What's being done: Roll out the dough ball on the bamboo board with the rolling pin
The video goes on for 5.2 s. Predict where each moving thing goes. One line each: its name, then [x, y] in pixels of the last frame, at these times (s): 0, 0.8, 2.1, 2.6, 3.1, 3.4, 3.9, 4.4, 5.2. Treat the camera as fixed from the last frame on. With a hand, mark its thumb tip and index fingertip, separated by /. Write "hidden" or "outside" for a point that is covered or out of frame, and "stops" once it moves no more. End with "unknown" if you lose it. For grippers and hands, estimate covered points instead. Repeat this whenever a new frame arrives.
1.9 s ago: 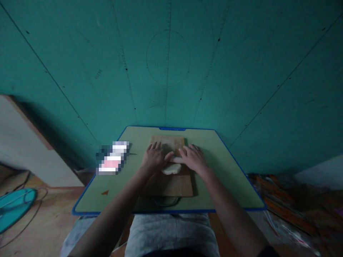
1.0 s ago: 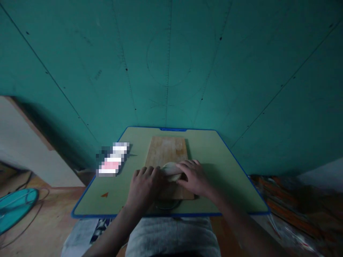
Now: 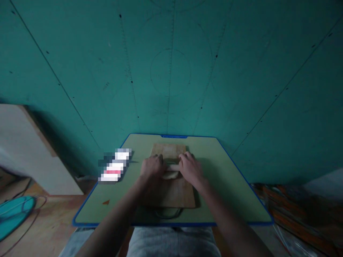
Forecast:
wooden rolling pin: [171, 168] [169, 185] [171, 161] [168, 176] [169, 167] [169, 173] [170, 176] [170, 178] [171, 187]
white dough piece: [170, 172] [170, 174] [171, 168] [170, 183] [170, 179] [170, 181] [171, 182] [171, 179] [170, 178]
left hand: [163, 162]/[161, 162] [163, 180]/[159, 183] [165, 159]/[166, 158] [165, 173]/[162, 175] [165, 160]/[161, 163] [164, 170]/[161, 175] [169, 176]/[162, 174] [173, 184]/[164, 169] [182, 217]/[176, 181]
right hand: [182, 161]/[178, 160] [179, 184]/[180, 177] [175, 154]/[175, 159] [176, 168]/[175, 172] [175, 157]/[176, 156] [177, 166]/[176, 168] [175, 170]/[176, 168] [176, 178]/[176, 165] [173, 201]/[169, 177]

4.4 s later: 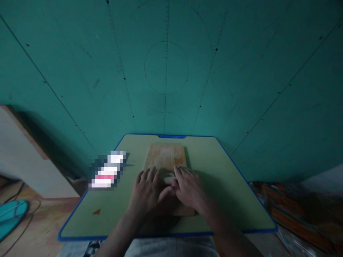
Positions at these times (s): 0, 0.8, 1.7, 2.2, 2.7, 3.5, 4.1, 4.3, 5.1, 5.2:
wooden rolling pin: [167, 181] [168, 192] [167, 178] [166, 180] [166, 178] [167, 188] [168, 183] [166, 177] [168, 187] [168, 180]
left hand: [170, 187]/[161, 172] [180, 225]/[174, 186] [172, 181]/[164, 174] [181, 186]/[172, 171] [173, 178]/[166, 176] [171, 202]/[167, 183] [168, 192]/[164, 179] [170, 183]/[164, 179] [166, 198]/[161, 181] [166, 187]/[160, 174]
right hand: [174, 181]/[173, 166] [171, 206]/[167, 181] [172, 180]/[171, 167] [172, 186]/[168, 170] [166, 187]/[166, 169] [176, 198]/[169, 180] [178, 188]/[177, 174] [175, 176]/[174, 168] [177, 197]/[175, 178] [177, 186]/[175, 171]

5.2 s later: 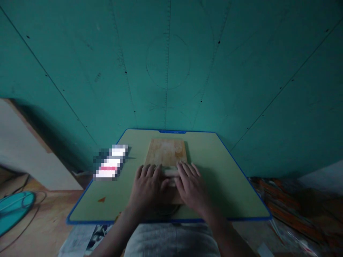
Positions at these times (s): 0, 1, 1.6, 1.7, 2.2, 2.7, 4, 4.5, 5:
wooden rolling pin: [168, 173] [169, 172] [168, 167] [168, 167] [169, 165] [177, 154] hidden hidden hidden
white dough piece: [170, 178] [170, 185] [170, 180] [170, 180] [170, 181] [172, 180] [162, 167] [164, 151] [174, 156]
left hand: [167, 180]/[161, 168] [170, 200]/[161, 169] [170, 191]/[163, 165] [170, 191]/[163, 165] [166, 181]/[165, 165] [176, 194]/[180, 179] [162, 174]/[156, 162] [162, 153]/[163, 148] [180, 163]/[180, 160]
right hand: [177, 178]/[175, 165] [170, 200]/[176, 166] [171, 194]/[172, 162] [171, 193]/[172, 162] [178, 164]/[175, 160] [190, 162]/[189, 162] unknown

